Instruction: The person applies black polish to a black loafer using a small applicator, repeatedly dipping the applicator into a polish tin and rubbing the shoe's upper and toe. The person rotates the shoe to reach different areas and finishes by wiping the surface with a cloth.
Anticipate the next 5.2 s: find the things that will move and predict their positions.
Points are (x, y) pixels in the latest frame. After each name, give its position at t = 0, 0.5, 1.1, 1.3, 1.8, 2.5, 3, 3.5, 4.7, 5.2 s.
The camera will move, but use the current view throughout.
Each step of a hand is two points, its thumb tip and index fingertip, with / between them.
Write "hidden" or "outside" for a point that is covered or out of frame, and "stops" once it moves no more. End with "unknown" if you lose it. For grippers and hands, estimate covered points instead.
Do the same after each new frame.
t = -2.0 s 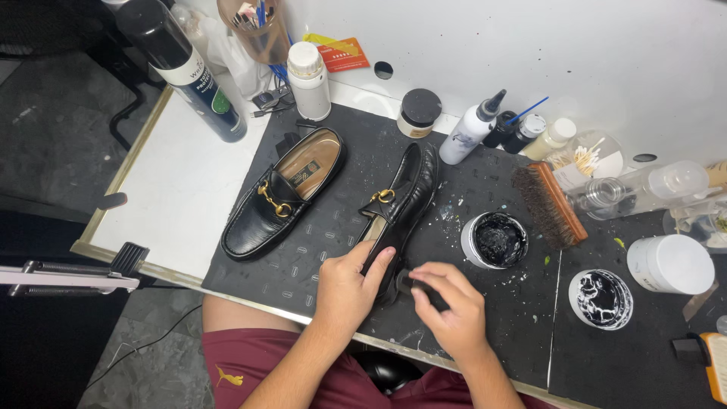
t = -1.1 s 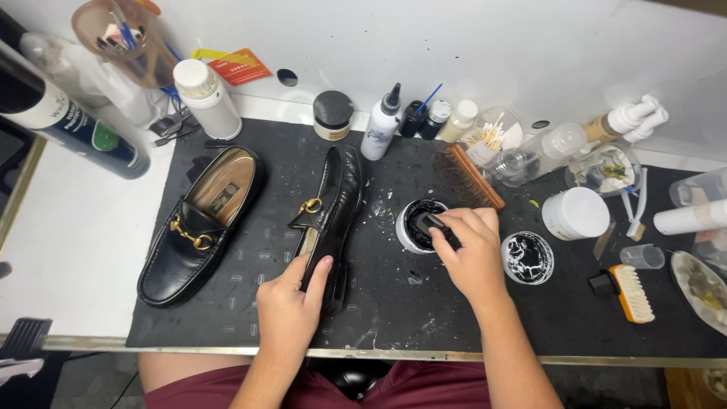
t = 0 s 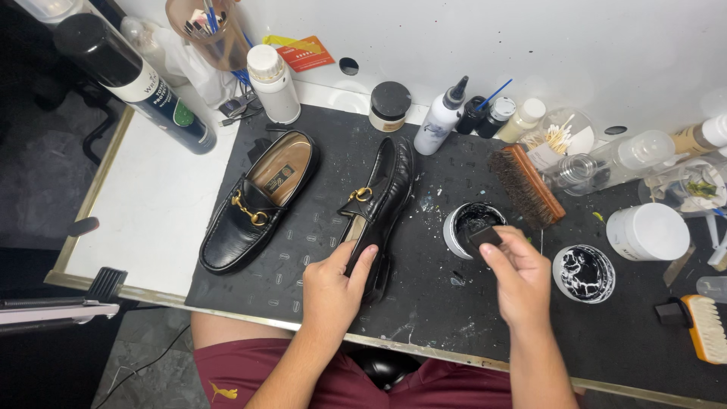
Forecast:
small black polish applicator: (484, 239) (405, 277) (393, 297) (397, 285) (387, 305) (394, 303) (403, 272) (399, 269) (488, 243) (496, 231)
left hand: (373, 249)/(363, 245) (372, 247)/(361, 246) (371, 246)/(360, 246) (372, 247)/(359, 249) (372, 246)/(361, 248) (371, 244)/(359, 244) (370, 246)/(361, 247) (371, 246)/(361, 247) (357, 242)/(358, 238) (398, 268)/(386, 253)
right hand: (484, 248)/(481, 232) (405, 277)/(404, 262) (396, 295)/(394, 280) (398, 291)/(398, 274) (390, 307)/(387, 290) (393, 302)/(392, 288) (402, 276)/(401, 259) (402, 274)/(401, 259) (485, 252)/(492, 239) (489, 234)/(492, 221)

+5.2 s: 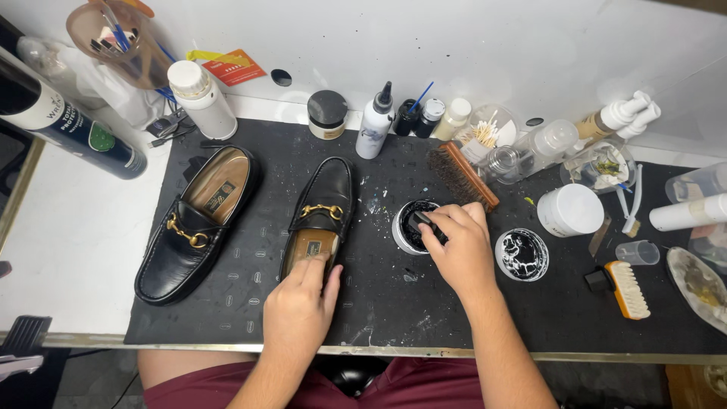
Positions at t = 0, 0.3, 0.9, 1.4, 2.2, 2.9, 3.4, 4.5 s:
black loafer with gold buckle: (319, 227) (331, 231) (296, 220) (297, 220) stops
small black polish applicator: (428, 224) (431, 224) (362, 275) (354, 286) (359, 276) (361, 264) (354, 286) (340, 308)
left hand: (339, 270)/(325, 257) (341, 306)/(339, 277) (290, 241)/(278, 225) (299, 235)/(291, 241) (306, 233)/(295, 243) (304, 231)/(293, 245) (303, 230)/(292, 243) (310, 232)/(297, 246)
right hand: (423, 227)/(424, 215) (425, 228)/(428, 217) (367, 286)/(363, 267) (353, 289)/(351, 271) (357, 285)/(356, 266) (360, 270)/(359, 251) (352, 292)/(355, 275) (342, 310)/(343, 295)

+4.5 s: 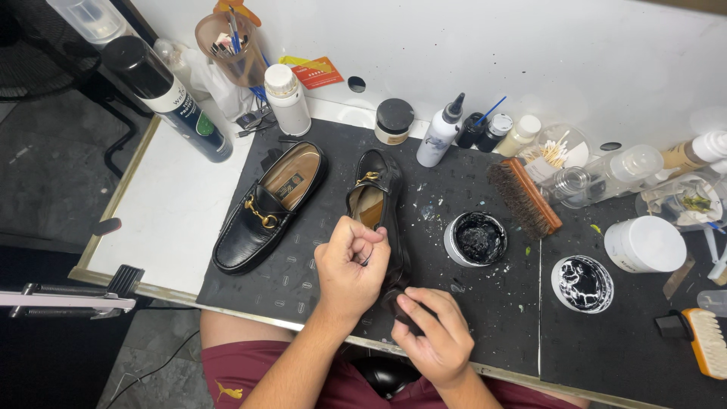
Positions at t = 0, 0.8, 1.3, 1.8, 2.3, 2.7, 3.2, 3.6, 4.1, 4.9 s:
black loafer with gold buckle: (377, 217) (371, 223) (362, 213) (358, 214) (361, 214) (363, 214) (365, 214) (365, 213) (367, 215) (376, 240)
small black polish applicator: (401, 308) (484, 240) (489, 244) (424, 275) (416, 287) (419, 286) (436, 258) (413, 294) (423, 289) (510, 268)
left hand: (383, 231)/(370, 242) (401, 302)/(397, 288) (384, 243)/(371, 229) (382, 227)/(369, 210) (388, 227)/(376, 207) (394, 227)/(385, 208) (399, 231)/(388, 211) (399, 229)/(390, 209) (402, 229)/(394, 208) (404, 328)/(396, 300)
right hand: (401, 311)/(406, 296) (479, 243)/(486, 233) (485, 250)/(492, 238) (422, 284)/(428, 266) (416, 292)/(425, 276) (417, 292)/(427, 277) (436, 265)/(436, 251) (408, 297)/(420, 285) (421, 292)/(432, 280) (506, 273)/(515, 264)

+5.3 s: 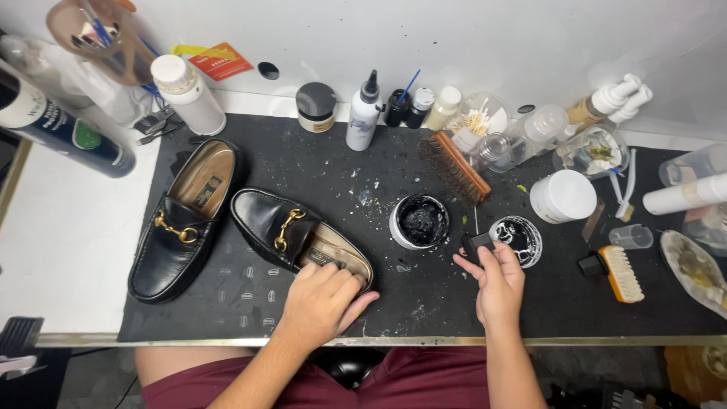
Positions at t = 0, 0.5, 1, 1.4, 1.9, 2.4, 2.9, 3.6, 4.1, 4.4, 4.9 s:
black loafer with gold buckle: (301, 239) (299, 236) (296, 236) (301, 237) (288, 243) (288, 243) (296, 237) (304, 217) stops
small black polish applicator: (478, 245) (479, 246) (419, 218) (433, 220) (467, 250) (434, 236) (435, 191) (433, 220) (405, 240) (395, 253) (398, 247)
open white tub of black polish: (419, 220) (419, 220) (419, 220) (419, 220) (419, 220) (415, 195) (420, 193) stops
left hand: (374, 297)/(359, 284) (366, 295)/(351, 278) (365, 299)/(348, 279) (370, 309)/(357, 285) outside unknown
right hand: (484, 248)/(481, 246) (481, 253)/(486, 240) (416, 222)/(420, 211) (433, 226)/(438, 216) (476, 254)/(472, 248) (439, 245)/(438, 229) (433, 199)/(436, 183) (434, 229)/(440, 211) (407, 248)/(409, 230) (394, 258)/(400, 239) (394, 259)/(402, 241)

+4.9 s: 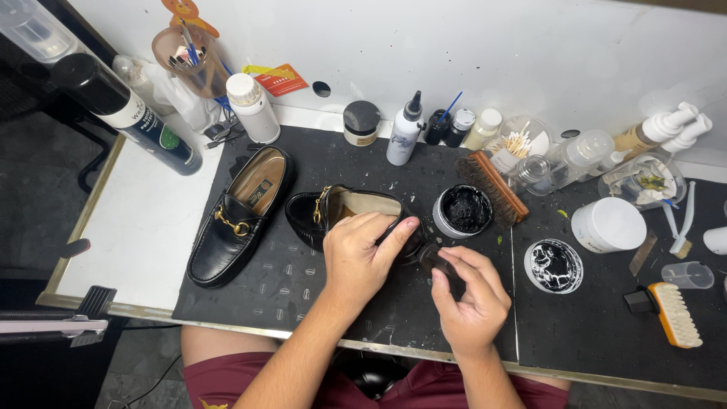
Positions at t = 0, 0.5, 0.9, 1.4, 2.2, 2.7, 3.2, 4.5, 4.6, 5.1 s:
black loafer with gold buckle: (352, 220) (352, 222) (351, 222) (353, 220) (352, 223) (349, 221) (340, 249) (337, 270) stops
small black polish applicator: (437, 260) (431, 270) (433, 263) (418, 273) (459, 249) (443, 261) (454, 266) (423, 257) (421, 256) (417, 256)
left hand: (414, 222)/(400, 230) (416, 221)/(401, 229) (417, 221)/(401, 230) (420, 220)/(402, 230) (418, 217)/(401, 229) (415, 215)/(397, 225) (425, 231)/(395, 251) (376, 262)/(347, 264) stops
right hand: (432, 272)/(441, 255) (431, 274)/(441, 258) (429, 275)/(440, 259) (421, 279)/(431, 266) (457, 259)/(461, 243) (436, 270)/(446, 257) (452, 273)/(460, 261) (425, 263)/(423, 251) stops

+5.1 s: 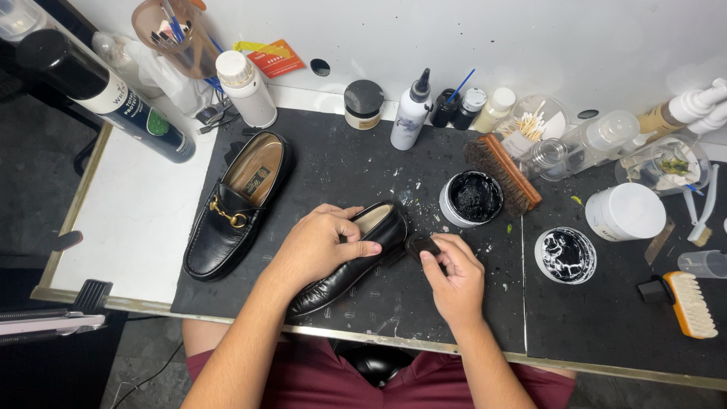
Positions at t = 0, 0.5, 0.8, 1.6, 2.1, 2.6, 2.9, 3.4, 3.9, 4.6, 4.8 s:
small black polish applicator: (424, 247) (423, 247) (430, 242) (414, 254) (396, 266) (399, 264) (396, 265) (393, 265) (378, 277) (387, 268) (379, 273)
right hand: (426, 251)/(427, 238) (423, 257)/(424, 244) (427, 249)/(427, 238) (410, 264)/(415, 250) (397, 270)/(402, 256) (398, 271)/(403, 257) (394, 272)/(399, 257) (391, 274)/(394, 259) (385, 278)/(388, 264) (389, 274)/(393, 259) (384, 277)/(389, 262)

